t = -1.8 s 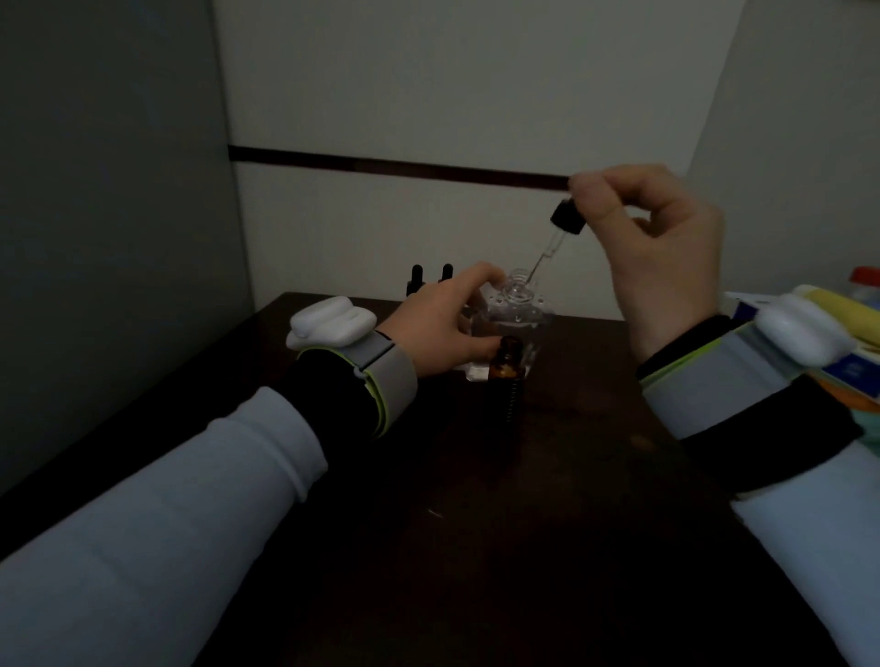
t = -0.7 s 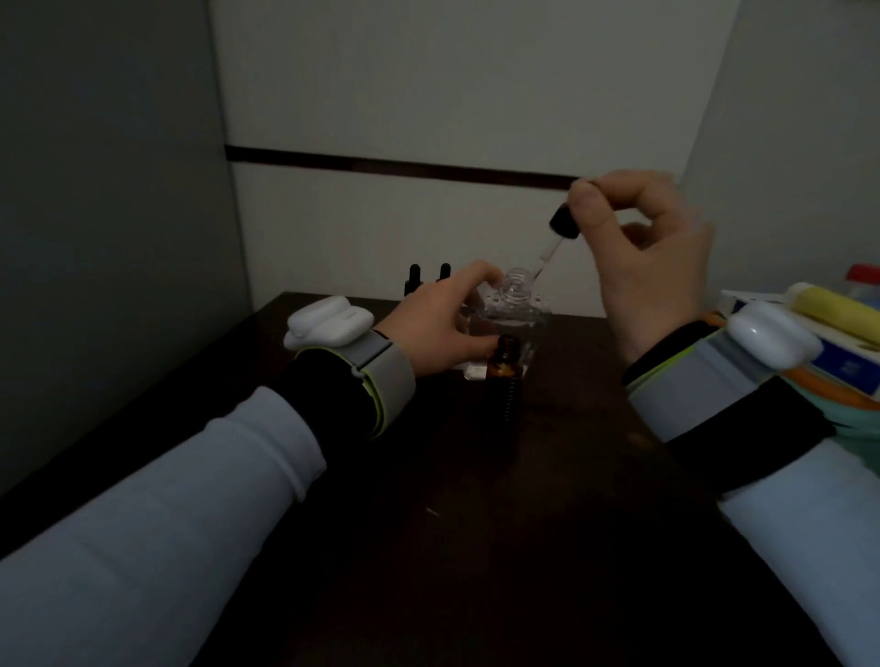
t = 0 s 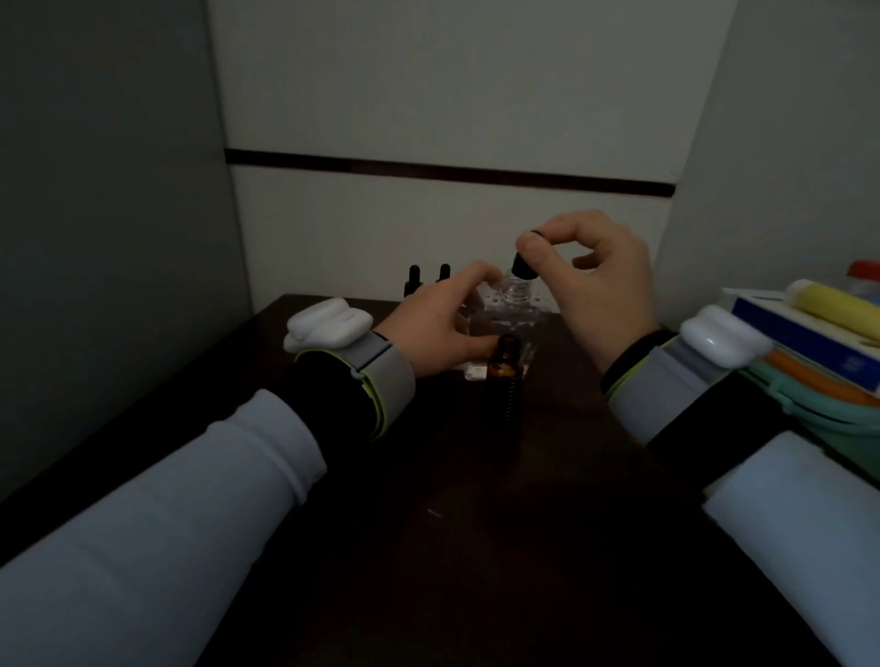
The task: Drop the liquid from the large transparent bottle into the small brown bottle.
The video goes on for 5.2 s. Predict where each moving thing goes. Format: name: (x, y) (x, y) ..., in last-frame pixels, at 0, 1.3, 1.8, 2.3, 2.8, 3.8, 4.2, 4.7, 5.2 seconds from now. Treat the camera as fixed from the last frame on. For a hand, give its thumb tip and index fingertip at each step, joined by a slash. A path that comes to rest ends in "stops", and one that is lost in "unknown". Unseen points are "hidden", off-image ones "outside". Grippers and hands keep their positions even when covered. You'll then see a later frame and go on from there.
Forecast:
glass dropper with black cap: (524, 267) (524, 271) (538, 248) (532, 258) (524, 267) (529, 263) (523, 274) (518, 279) (558, 225)
right hand: (523, 228)/(533, 238) (524, 231)/(534, 240) (545, 203)/(549, 214) (530, 221)/(537, 224) (521, 231)/(528, 242) (526, 220)/(538, 233) (516, 235)/(527, 248) (509, 241)/(526, 256) (577, 178)/(576, 186)

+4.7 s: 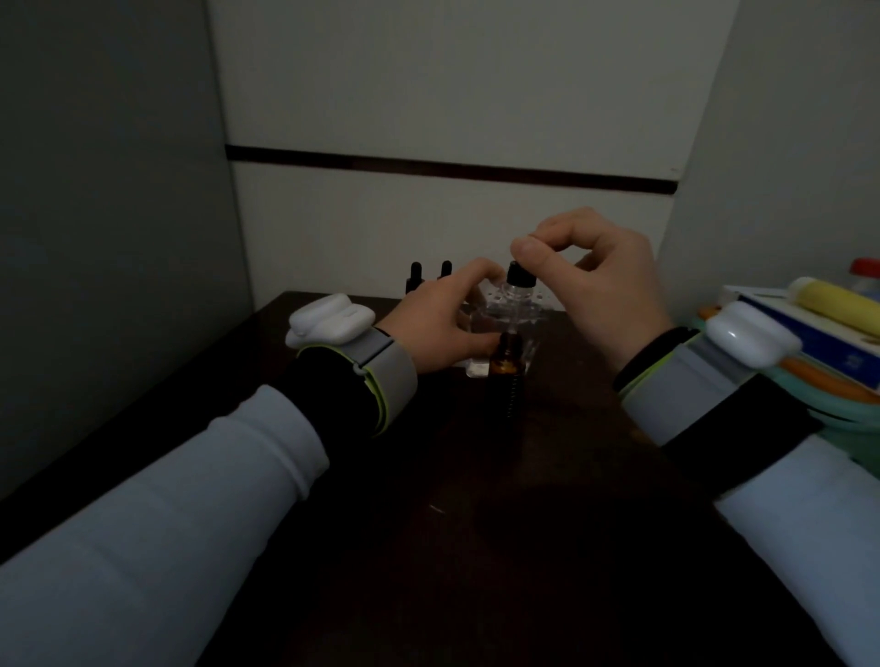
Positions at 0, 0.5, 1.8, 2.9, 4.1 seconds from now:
glass dropper with black cap: (521, 275) (562, 221) (574, 201) (524, 267) (527, 268)
right hand: (512, 237)/(529, 252) (580, 174)/(580, 181) (591, 149)/(590, 157) (515, 229)/(524, 242) (521, 229)/(530, 234)

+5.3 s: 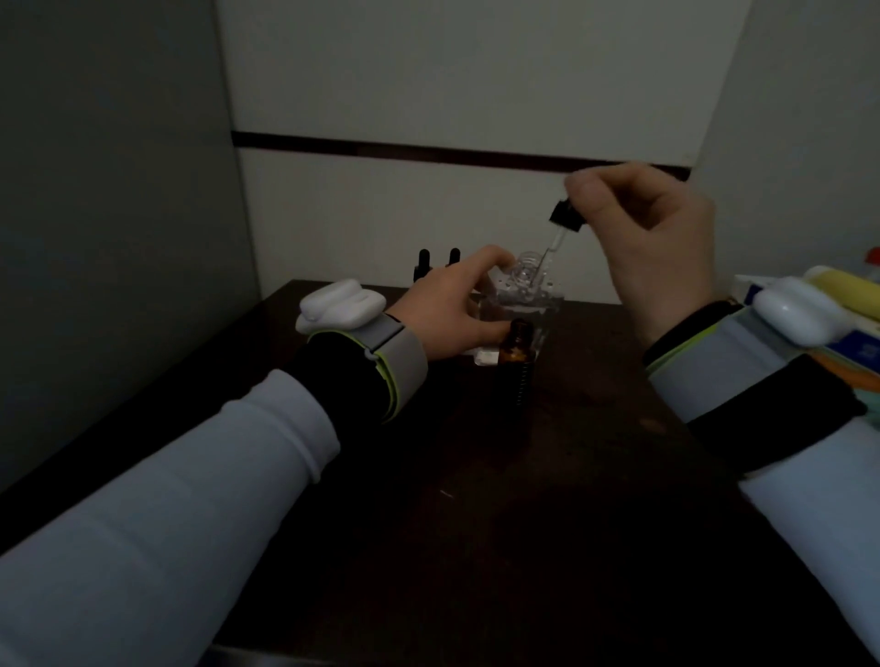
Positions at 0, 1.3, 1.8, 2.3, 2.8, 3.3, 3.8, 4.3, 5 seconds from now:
glass dropper with black cap: (567, 216) (535, 262) (575, 197) (536, 255) (538, 253) (544, 243) (539, 260) (535, 267) (543, 250)
right hand: (575, 166)/(574, 173) (527, 225)/(531, 228) (597, 149)/(594, 149) (533, 220)/(535, 222) (538, 213)/(542, 217) (543, 199)/(546, 203) (533, 218)/(539, 226) (529, 228)/(534, 237) (547, 209)/(551, 213)

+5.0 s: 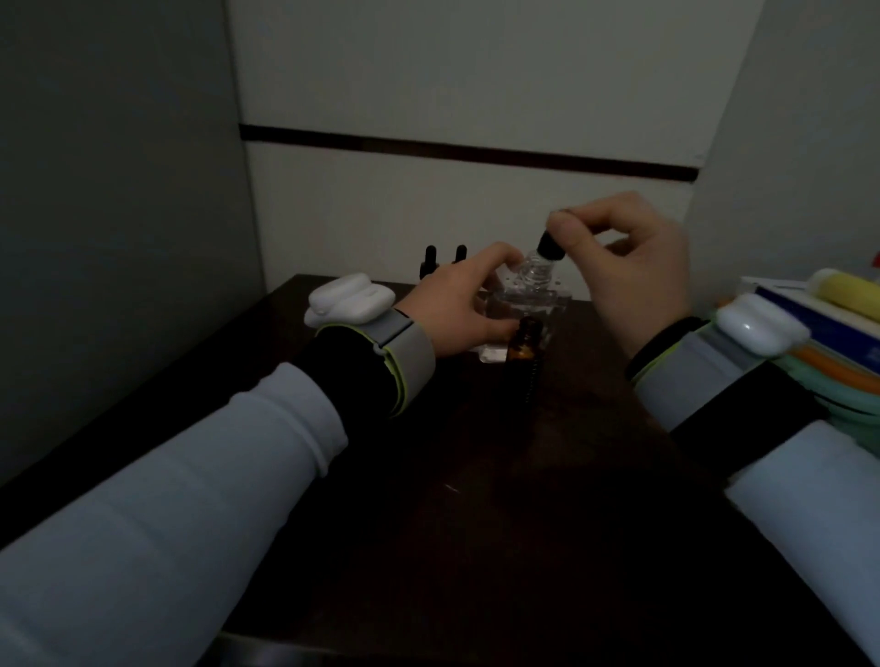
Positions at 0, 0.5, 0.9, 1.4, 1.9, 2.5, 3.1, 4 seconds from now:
glass dropper with black cap: (551, 248) (544, 253) (546, 252) (565, 236) (547, 258) (542, 259) (536, 273) (551, 190)
left hand: (525, 322)/(524, 264) (525, 322)/(525, 263) (526, 321)/(524, 264) (525, 323)/(522, 266) (524, 322)/(525, 265) (526, 321)/(524, 266) (518, 307)/(511, 255) (505, 279)/(506, 255)
right hand: (556, 206)/(560, 210) (542, 215)/(548, 220) (549, 211)/(550, 217) (571, 184)/(571, 195) (545, 211)/(557, 224) (541, 217)/(551, 226) (526, 230)/(536, 240) (561, 150)/(559, 155)

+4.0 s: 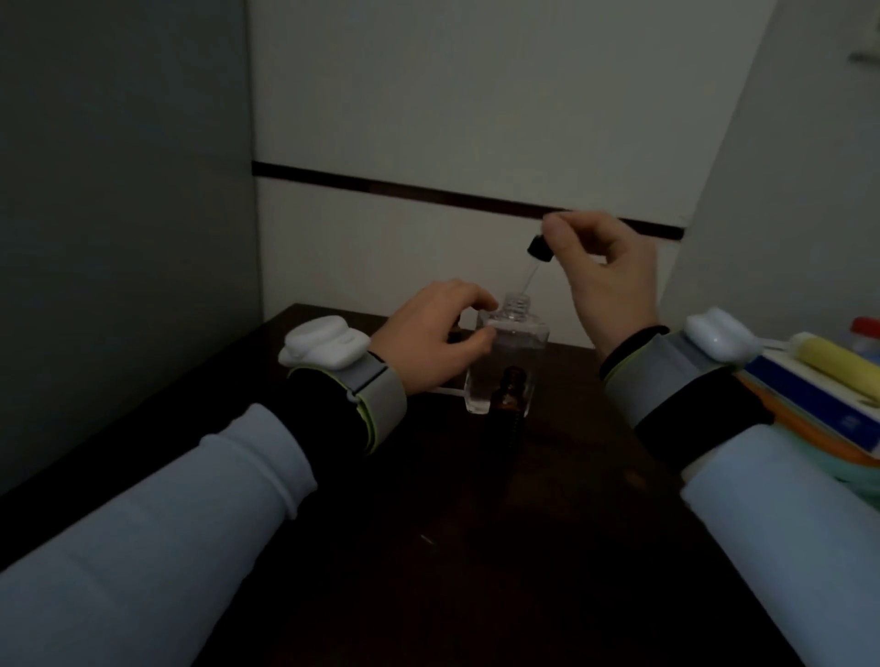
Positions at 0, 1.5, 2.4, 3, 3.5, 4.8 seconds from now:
glass dropper with black cap: (540, 249) (567, 235) (536, 314) (631, 248) (551, 302) (579, 254)
small open brown bottle: (507, 408) (511, 408) (513, 406) (509, 352) (489, 285) (510, 413)
left hand: (494, 328)/(497, 303) (526, 429)/(522, 397) (515, 434)/(521, 385) (493, 369)/(531, 332) (492, 289)/(502, 267) (527, 388)/(526, 371)
right hand: (550, 213)/(548, 219) (582, 202)/(578, 207) (534, 282)/(532, 292) (658, 218)/(646, 222) (557, 267)/(553, 274) (602, 222)/(601, 222)

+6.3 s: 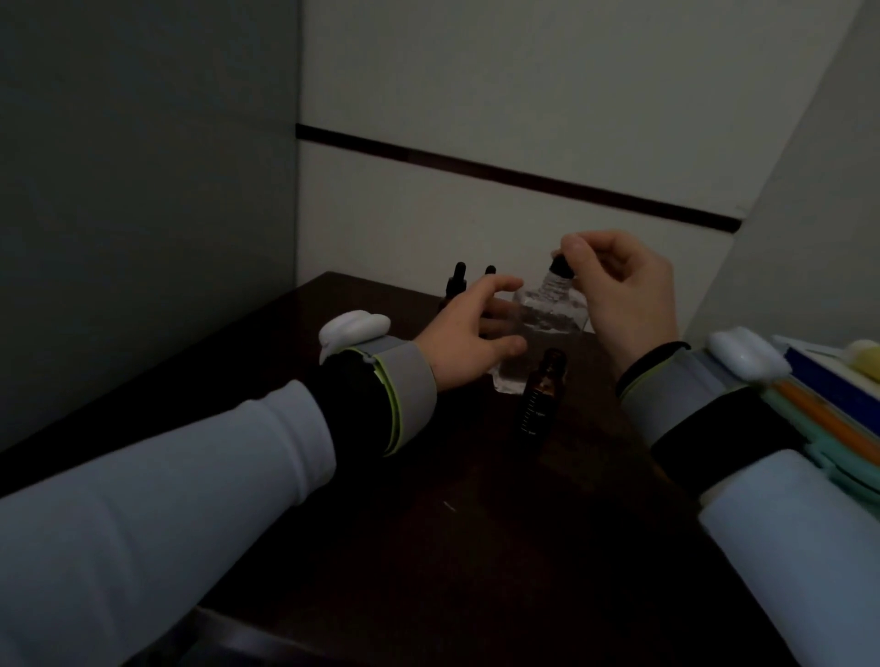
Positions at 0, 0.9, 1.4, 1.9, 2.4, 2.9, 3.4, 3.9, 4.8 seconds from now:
glass dropper with black cap: (562, 267) (579, 284) (577, 293) (655, 233) (582, 276) (573, 285) (633, 240) (577, 292) (608, 258)
left hand: (525, 341)/(522, 280) (548, 361)/(559, 357) (552, 362)/(565, 358) (551, 331)/(524, 272) (548, 346)/(540, 293) (548, 345)/(539, 291) (543, 339)/(538, 277) stops
right hand: (568, 233)/(568, 240) (580, 250)/(579, 260) (571, 258)/(575, 267) (688, 201)/(679, 206) (588, 238)/(591, 246) (577, 250)/(577, 256) (657, 193)/(645, 202) (572, 253)/(578, 265) (621, 218)/(620, 225)

